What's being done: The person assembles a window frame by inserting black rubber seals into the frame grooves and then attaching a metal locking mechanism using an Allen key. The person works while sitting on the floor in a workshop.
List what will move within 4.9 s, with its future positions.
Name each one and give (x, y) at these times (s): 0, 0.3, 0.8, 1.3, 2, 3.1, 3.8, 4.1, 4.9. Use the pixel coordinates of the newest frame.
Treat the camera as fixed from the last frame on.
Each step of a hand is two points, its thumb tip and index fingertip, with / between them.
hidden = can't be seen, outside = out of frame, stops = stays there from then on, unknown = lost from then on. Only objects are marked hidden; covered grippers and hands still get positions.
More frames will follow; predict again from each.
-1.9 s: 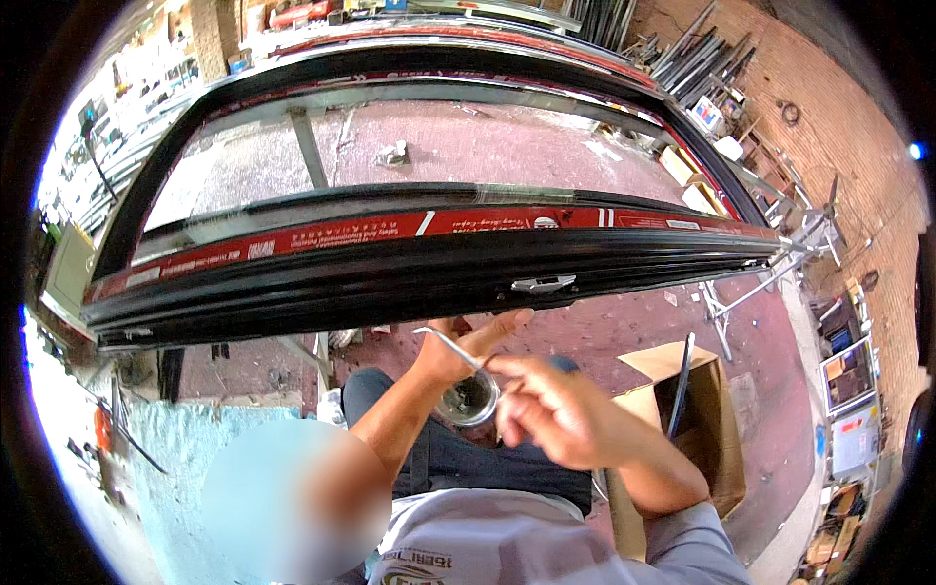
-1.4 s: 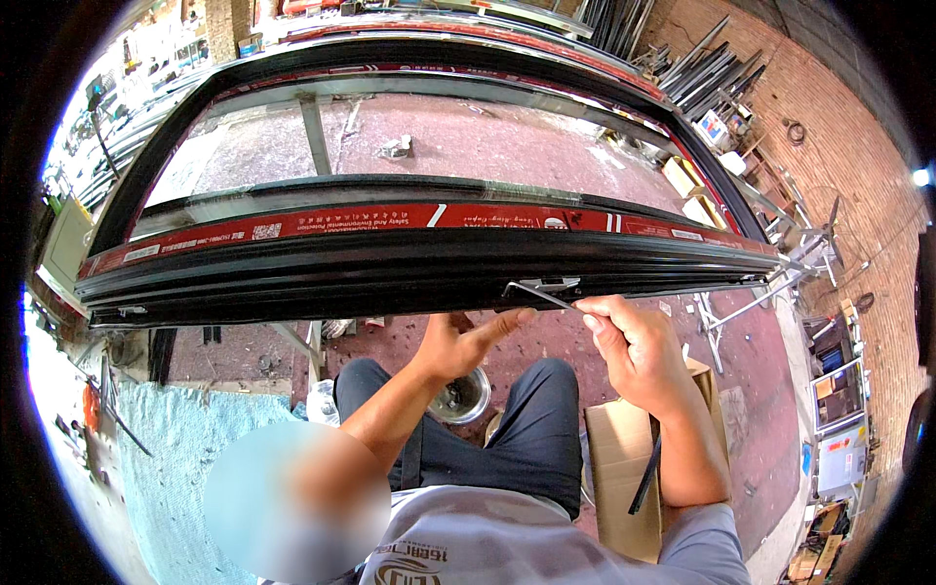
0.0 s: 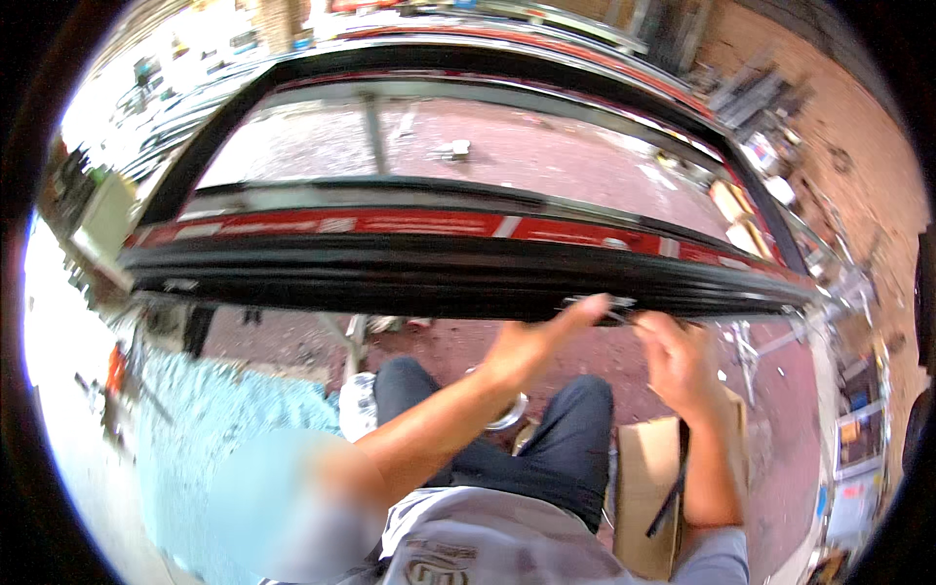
silver Allen key: (620, 317) (616, 329) (559, 345) (536, 351) (608, 310) (593, 314) stops
left hand: (594, 307)/(587, 303) (604, 306)/(606, 291) (600, 334)/(599, 294) (593, 328)/(594, 287) (580, 338)/(584, 305) (577, 333)/(582, 308) (579, 339)/(591, 309) (585, 333)/(588, 304) (579, 333)/(583, 311)
right hand: (641, 331)/(634, 319) (642, 355)/(630, 365) (558, 364)/(530, 383) (519, 369)/(502, 379) (646, 342)/(632, 309) (620, 373)/(607, 318) (638, 332)/(618, 307) stops

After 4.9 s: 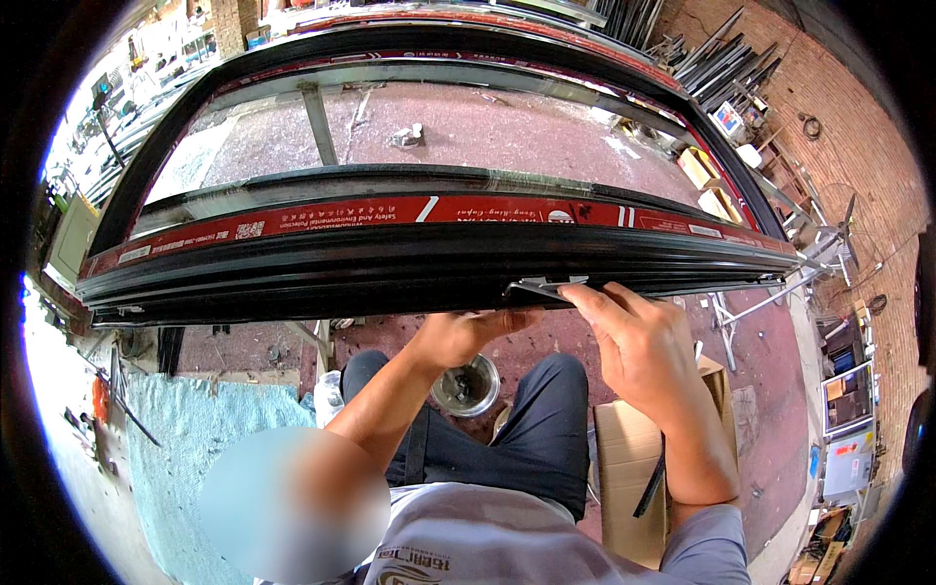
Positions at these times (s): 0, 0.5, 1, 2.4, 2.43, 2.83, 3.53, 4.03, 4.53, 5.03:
silver Allen key: (543, 292) (527, 301) (519, 298) (450, 336) (448, 342) (494, 336) (543, 290) (535, 285) (551, 283) (558, 283)
left hand: (530, 318)/(533, 292) (522, 317)/(526, 291) (493, 306)/(495, 275) (550, 316)/(534, 266) (550, 316)/(534, 265) (508, 318)/(510, 289) (519, 317)/(516, 286) (538, 320)/(528, 270) (534, 276)/(529, 254) (535, 272)/(541, 262)
right hand: (598, 317)/(571, 291) (578, 359)/(549, 302) (555, 354)/(550, 301) (435, 351)/(408, 373) (434, 350)/(407, 372) (532, 388)/(506, 363) (599, 327)/(567, 287) (600, 313)/(563, 282) (600, 310)/(558, 280) (611, 312)/(574, 285)

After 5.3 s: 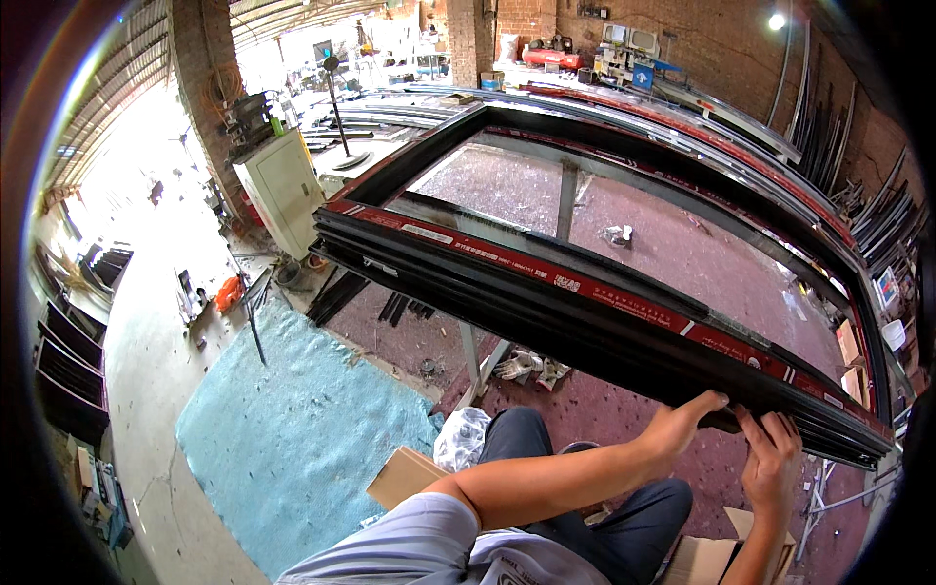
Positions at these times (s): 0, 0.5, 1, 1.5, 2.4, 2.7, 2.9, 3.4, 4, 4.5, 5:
silver Allen key: (730, 408) (719, 436) (715, 442) (702, 448) (680, 431) (656, 414) (655, 420) (716, 414) stops
left hand: (718, 397)/(722, 394) (713, 397)/(714, 393) (622, 354)/(635, 347) (611, 367)/(626, 350) (618, 363)/(633, 323) (614, 356)/(635, 335) (618, 360)/(641, 337) (615, 361)/(629, 330) stops
right hand: (754, 435)/(742, 409) (724, 467)/(720, 452) (732, 472)/(713, 476) (632, 467)/(592, 479) (641, 472)/(624, 479) (624, 420)/(595, 421) (661, 416)/(628, 409) (725, 454)/(725, 418) (732, 446)/(726, 408) (723, 463)/(725, 418) (731, 449)/(723, 412)

